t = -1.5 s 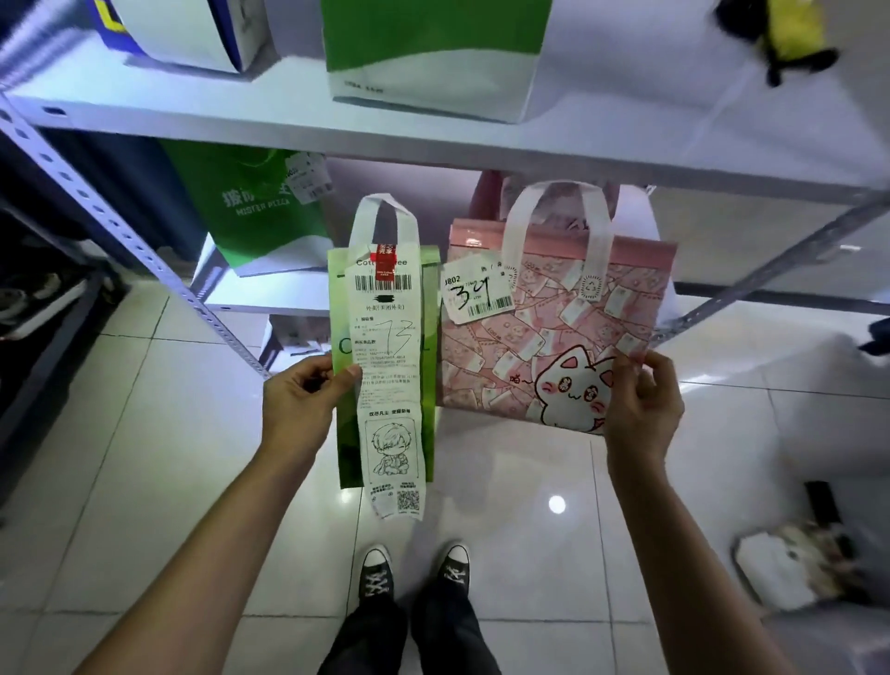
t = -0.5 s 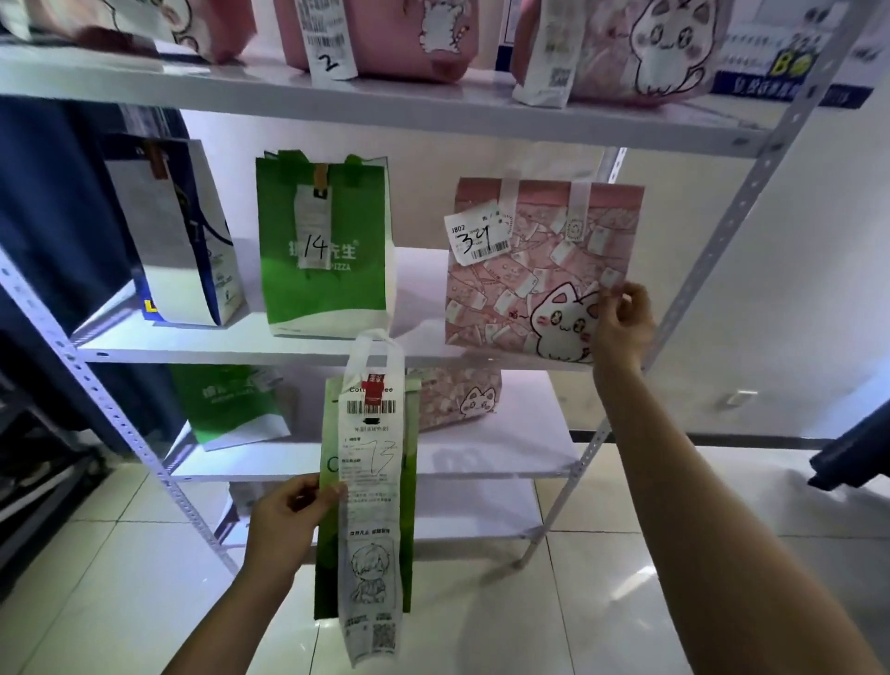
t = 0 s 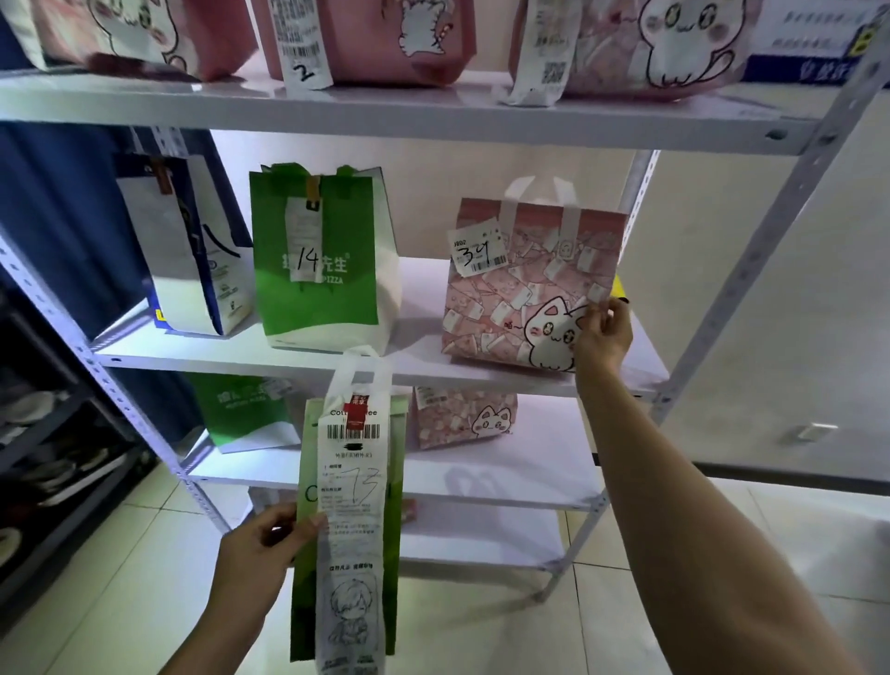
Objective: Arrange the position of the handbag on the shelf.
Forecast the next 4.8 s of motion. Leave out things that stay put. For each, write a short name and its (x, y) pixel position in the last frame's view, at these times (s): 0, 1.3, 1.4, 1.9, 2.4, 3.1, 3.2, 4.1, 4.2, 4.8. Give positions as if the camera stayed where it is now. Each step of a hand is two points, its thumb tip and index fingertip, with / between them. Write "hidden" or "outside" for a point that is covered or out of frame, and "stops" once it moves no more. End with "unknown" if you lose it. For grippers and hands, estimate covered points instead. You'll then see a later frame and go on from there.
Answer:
pink cat bag marked 34: (533, 287) (542, 270) (542, 270) (542, 270) (542, 270) (542, 270) (542, 270) hidden hidden hidden
tall green bag with long receipt: (350, 526) (281, 492) (262, 488) (205, 470) (230, 489) (313, 434) (324, 423) (352, 417) (353, 421) (357, 412)
green pizza bag marked 14: (324, 260) (324, 260) (323, 256) (348, 253) (333, 310) stops
left hand: (319, 516)/(318, 509) (268, 497)/(270, 492) (254, 495)/(257, 489) (206, 480)/(209, 475) (231, 499)/(237, 492) (302, 447)/(307, 438) (305, 442)/(314, 424) (334, 463)/(330, 444) (334, 470)/(331, 450) (328, 467)/(331, 443)
right hand: (597, 302)/(594, 305) (362, 325)/(387, 311) (353, 314)/(385, 301) (367, 307)/(379, 300) (323, 439)/(324, 433) (351, 451)/(342, 451) (359, 436)/(352, 436) (366, 447)/(368, 437) stops

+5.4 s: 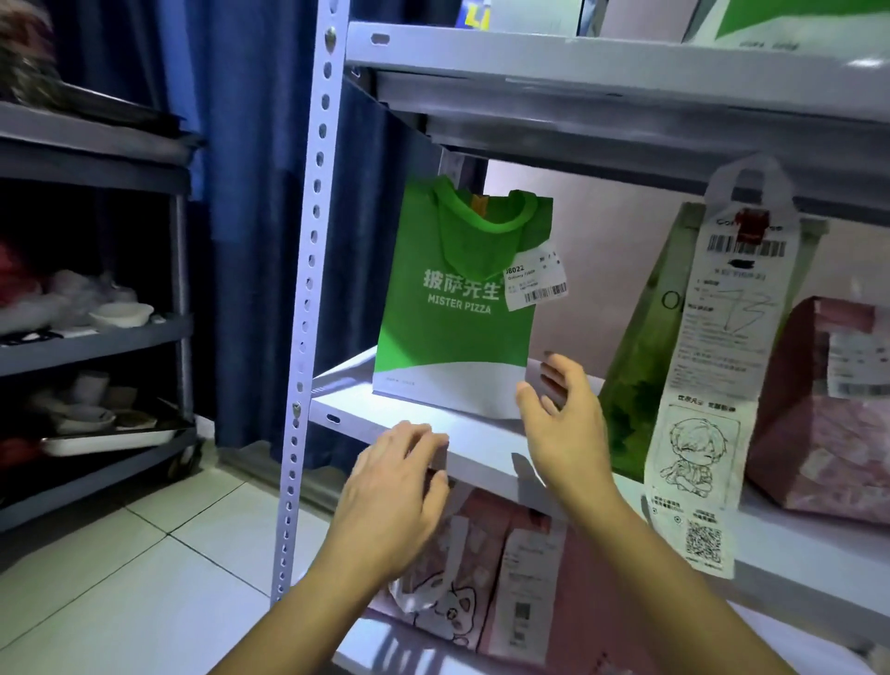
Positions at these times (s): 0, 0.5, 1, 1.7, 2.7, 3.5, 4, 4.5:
green Mister Pizza bag with barcode tag: (462, 299) (456, 304) (445, 344) outside outside outside outside outside
pink cat bag with receipt 046: (445, 571) (445, 571) (445, 571) (445, 571) (445, 571) (445, 571) (445, 571) (428, 555)
left hand: (442, 462)/(447, 434) (420, 440)/(434, 416) (343, 414)/(359, 381) outside outside outside outside (343, 566)/(355, 536)
right hand: (520, 383)/(541, 357) (518, 347)/(517, 342) (549, 423)/(540, 406) outside outside outside outside (497, 538)/(499, 509)

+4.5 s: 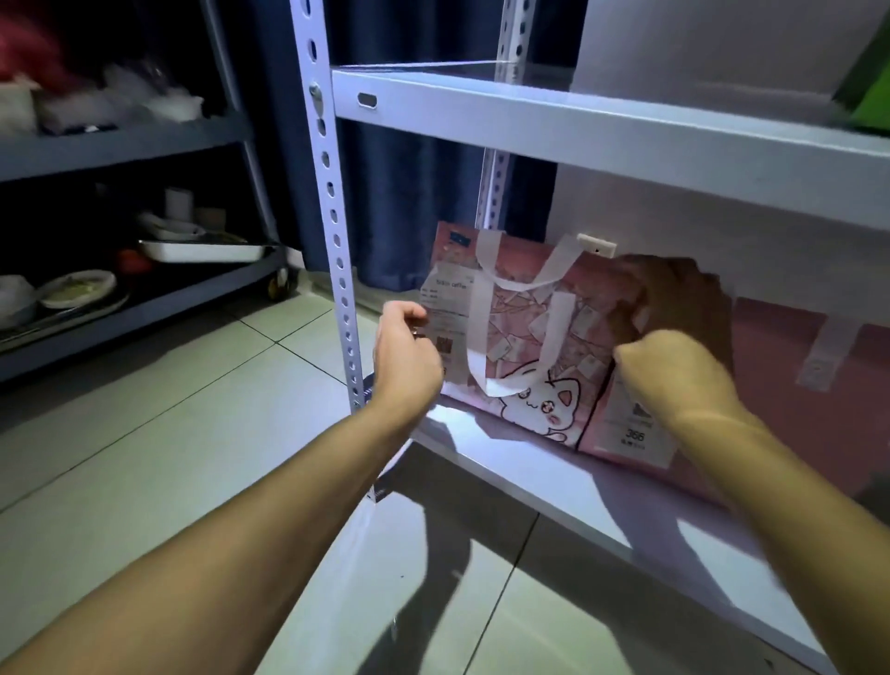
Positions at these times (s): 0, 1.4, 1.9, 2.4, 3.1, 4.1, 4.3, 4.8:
pink cat bag with receipt 046: (517, 334) (446, 406) outside outside outside outside stops
left hand: (413, 340)/(425, 310) (230, 316)/(243, 310) outside outside (433, 24)/outside (438, 77)/(427, 124) (471, 128)/(468, 97) (632, 372)/(640, 312)
right hand: (619, 311)/(624, 274) (640, 364)/(777, 281) unknown

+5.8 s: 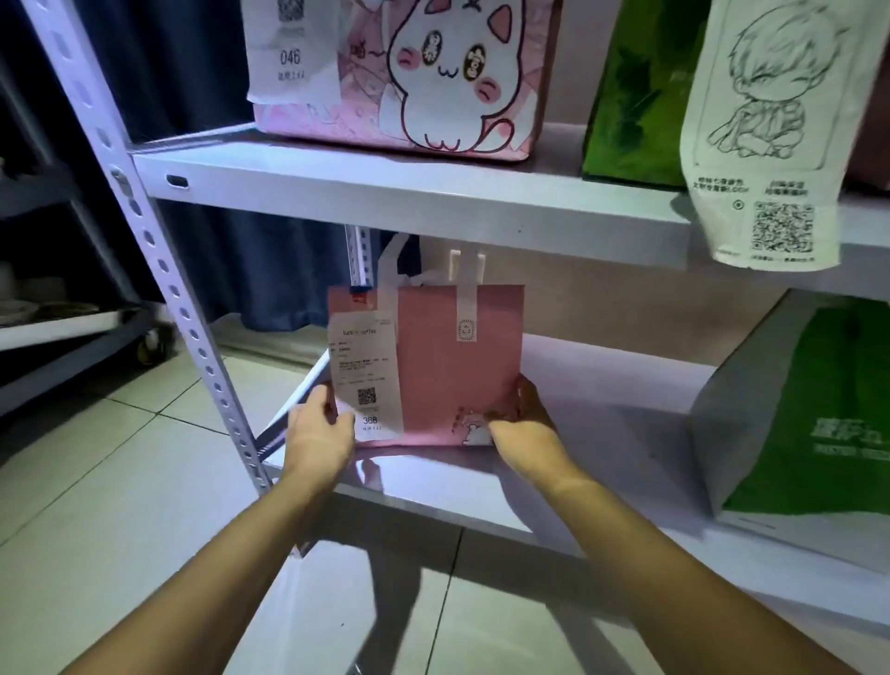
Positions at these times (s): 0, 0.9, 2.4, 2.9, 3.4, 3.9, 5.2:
green Mister Pizza bag with barcode tag: (807, 425) (864, 426) (860, 463) stops
plain pink bag with receipt 366: (424, 366) (385, 354) stops
pink cat bag with tag J8022: (869, 132) (869, 132) outside outside hidden outside (638, 388)
left hand: (339, 410)/(340, 393) (486, 466)/(497, 417) outside outside unknown
right hand: (482, 409)/(488, 384) (689, 426)/(738, 401) outside unknown

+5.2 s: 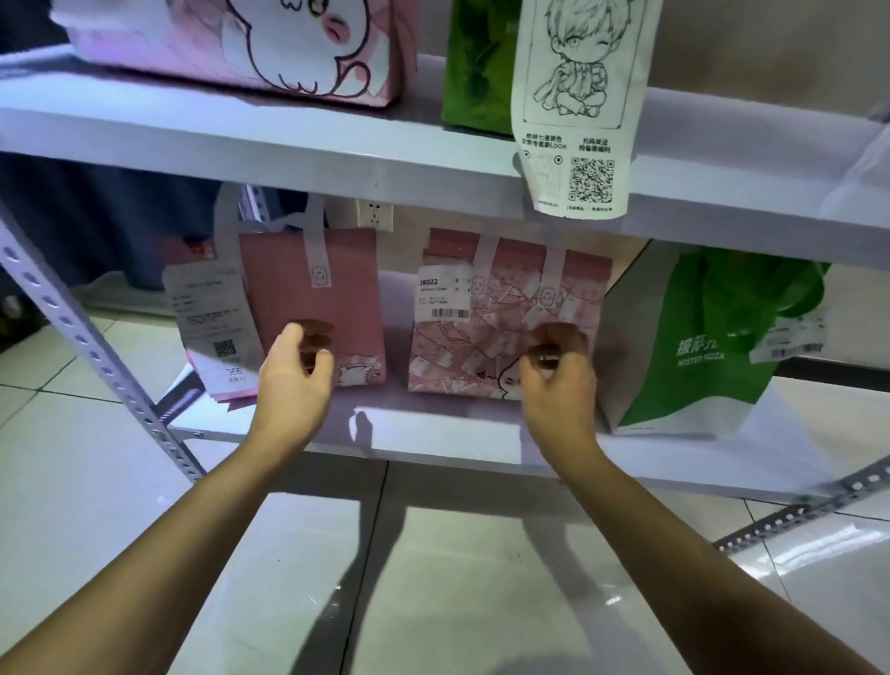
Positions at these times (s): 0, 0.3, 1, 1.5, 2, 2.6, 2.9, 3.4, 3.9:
plain pink bag with receipt 366: (278, 313) (278, 313) (303, 353) (240, 395) (510, 91) outside outside outside outside
left hand: (316, 350)/(322, 336) (211, 352)/(194, 327) (168, 389)/(176, 370) (26, 486)/(22, 443) unknown
right hand: (517, 354)/(518, 347) (383, 348)/(391, 314) (392, 358)/(386, 357) (412, 387)/(392, 384) unknown

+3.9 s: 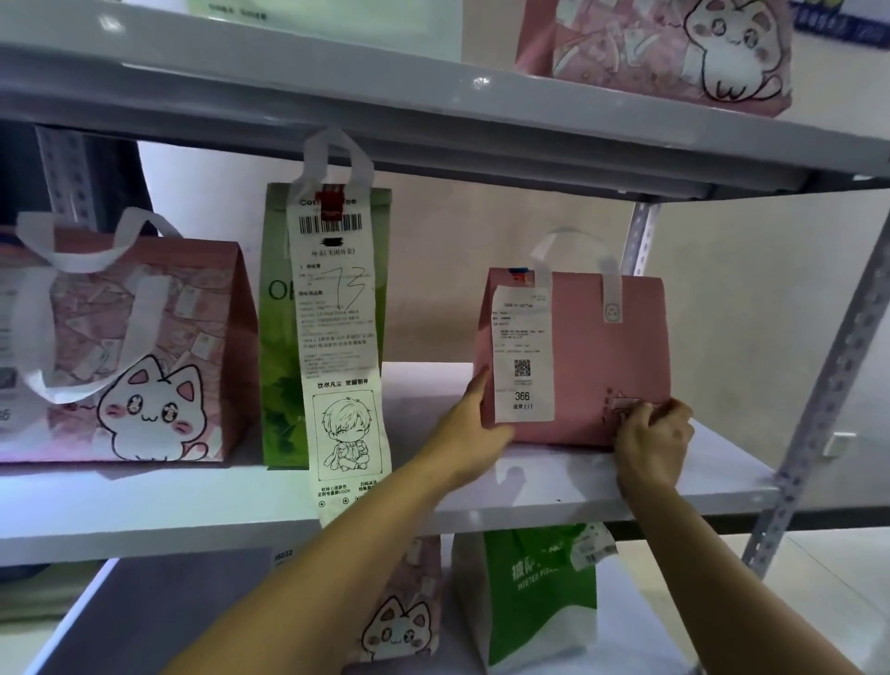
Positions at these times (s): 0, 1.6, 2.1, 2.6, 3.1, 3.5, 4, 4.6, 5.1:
pink cat bag with receipt 046: (122, 348) (122, 348) (136, 337) (147, 330) (154, 325) (149, 335) stops
plain pink bag with receipt 366: (576, 358) hidden hidden hidden (586, 349) (555, 342) stops
pink cat bag with tag J8022: (389, 601) (389, 601) (389, 601) (389, 601) (389, 601) (389, 601) (389, 601) (354, 588) (238, 600)

